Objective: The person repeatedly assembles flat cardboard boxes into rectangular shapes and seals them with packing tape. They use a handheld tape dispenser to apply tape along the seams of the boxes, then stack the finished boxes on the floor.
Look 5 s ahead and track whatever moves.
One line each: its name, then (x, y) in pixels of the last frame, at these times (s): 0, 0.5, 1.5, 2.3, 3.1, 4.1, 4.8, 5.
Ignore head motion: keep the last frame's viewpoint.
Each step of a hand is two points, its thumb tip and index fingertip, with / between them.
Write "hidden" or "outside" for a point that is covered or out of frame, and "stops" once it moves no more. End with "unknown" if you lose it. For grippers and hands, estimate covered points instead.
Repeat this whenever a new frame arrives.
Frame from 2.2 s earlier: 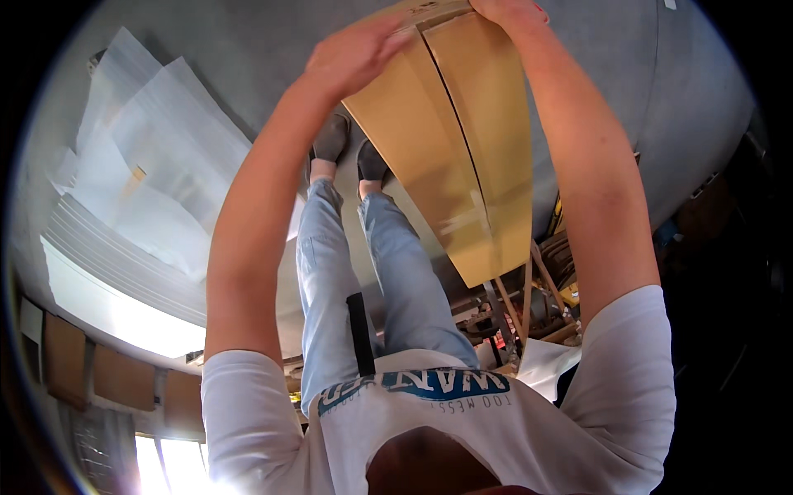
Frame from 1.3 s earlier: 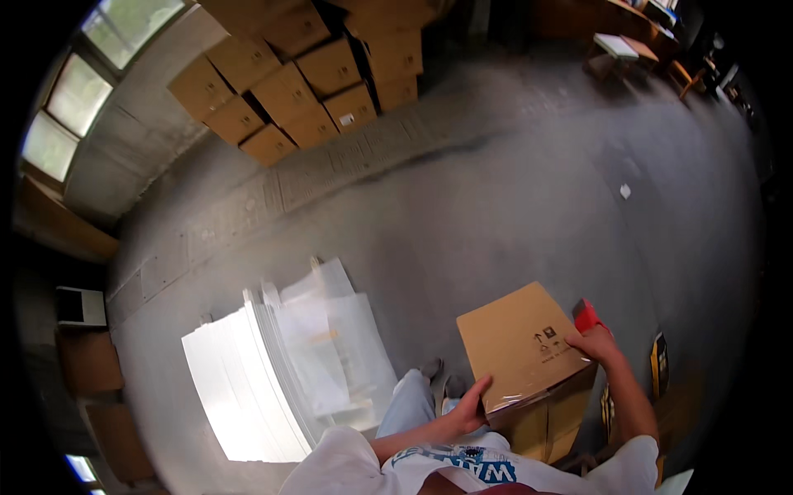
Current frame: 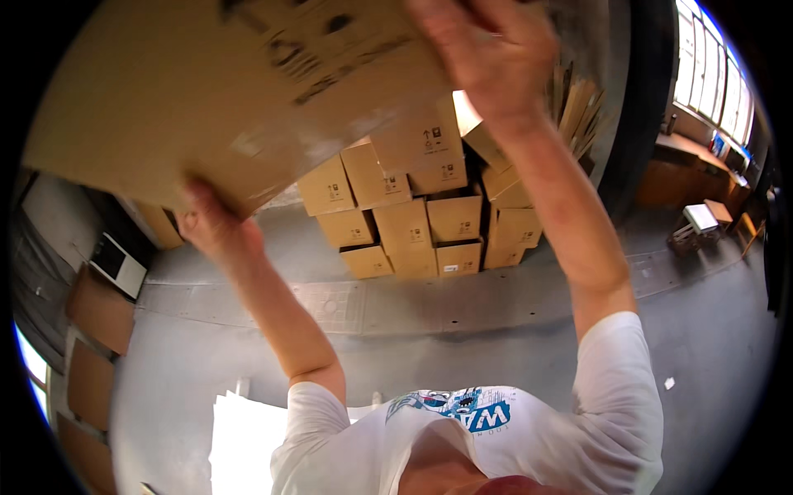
assembled brown cardboard box: (235, 87) (247, 90) (343, 104) hidden hidden hidden hidden hidden
red tape dispenser: (429, 33) (318, 58) (441, 174) outside outside hidden hidden hidden
left hand: (190, 187)/(189, 163) (228, 156)/(235, 153) (408, 294)/(408, 297) (550, 396)/(547, 393) outside outside unknown
right hand: outside (309, 92)/(308, 79) (443, 193)/(432, 183) outside outside unknown

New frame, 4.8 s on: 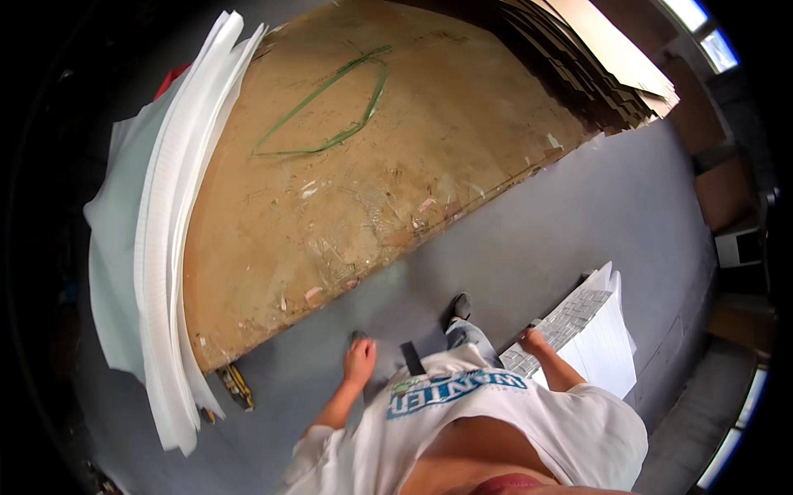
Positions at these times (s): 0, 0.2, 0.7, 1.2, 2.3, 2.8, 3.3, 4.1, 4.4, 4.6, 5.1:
green plastic strap: (337, 105) (337, 105) (405, 167) (484, 200) (617, 205) stops
bunch of flat AMBIRD cardboard sheets: (610, 43) (610, 43) (610, 43) (610, 43) (600, 36) (597, 35) (587, 33) (586, 38) (581, 33) (576, 27) (560, 36)
left hand: (377, 342)/(375, 343) (373, 219)/(361, 199) (496, 207)/(494, 208) (616, 209)/(613, 210) (563, 41)/(526, 35) (563, 52)/(526, 45) (549, 49)/(522, 57) (530, 55)/(519, 61) (519, 77)/(510, 82) (509, 75)/(503, 80) (529, 9)/(491, 10)
right hand: (521, 336)/(521, 337) (551, 300)/(546, 297) (556, 264)/(567, 224) (604, 229)/(595, 216) (636, 52)/(637, 53) (628, 34)/(627, 43) (622, 27)/(626, 34) (635, 34)/(622, 27) (636, 19)/(617, 1) (632, 5)/outside (600, 44)/(575, 46)

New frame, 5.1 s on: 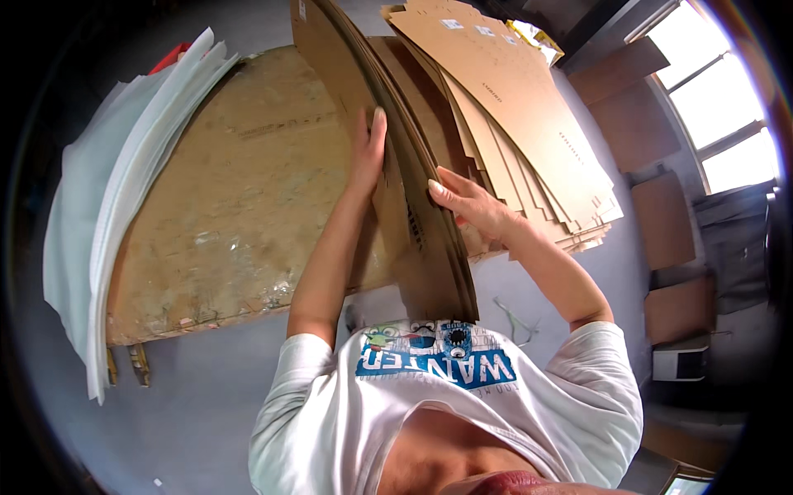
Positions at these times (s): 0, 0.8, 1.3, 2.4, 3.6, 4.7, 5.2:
bunch of flat AMBIRD cardboard sheets: (396, 161) (402, 159) (454, 191) (418, 127) (473, 114) (512, 36) (493, 131)
left hand: (381, 118)/(360, 109) (354, 137)/(360, 150) (383, 211)/(412, 215) unknown
right hand: (431, 182)/(439, 169) (401, 110)/(417, 84) (544, 296)/(543, 251) (538, 154)/(546, 118) (529, 155)/(534, 138) (477, 186)/(482, 177) (570, 219)/(612, 154)

